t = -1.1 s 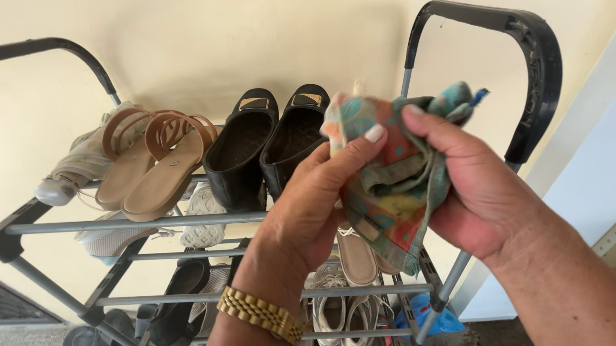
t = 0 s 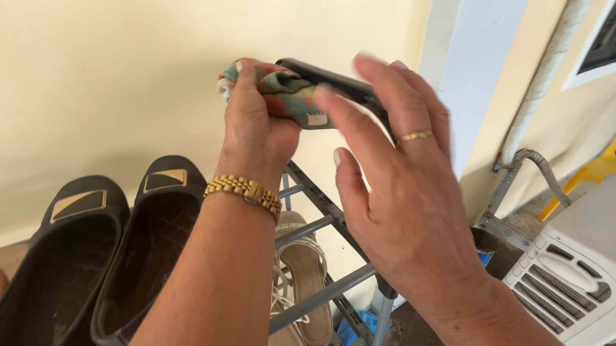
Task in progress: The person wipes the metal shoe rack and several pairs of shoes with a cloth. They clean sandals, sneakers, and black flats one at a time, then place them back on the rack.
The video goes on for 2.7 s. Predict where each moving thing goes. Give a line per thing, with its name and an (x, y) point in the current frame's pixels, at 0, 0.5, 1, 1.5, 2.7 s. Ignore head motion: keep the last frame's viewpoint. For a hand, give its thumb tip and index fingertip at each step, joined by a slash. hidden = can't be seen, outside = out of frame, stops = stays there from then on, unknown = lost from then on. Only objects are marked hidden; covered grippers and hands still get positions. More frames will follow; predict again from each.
multicolored patterned cloth: (284, 94) (318, 105) (324, 136) (412, 227) outside
left hand: (240, 64)/(266, 69) (295, 69)/(298, 72) (325, 122)/(328, 109) (408, 258)/(419, 209) outside
right hand: (346, 156)/(328, 98) (379, 133)/(359, 88) (381, 134)/(362, 86) (427, 127)/(404, 85) (259, 290)/(213, 277)

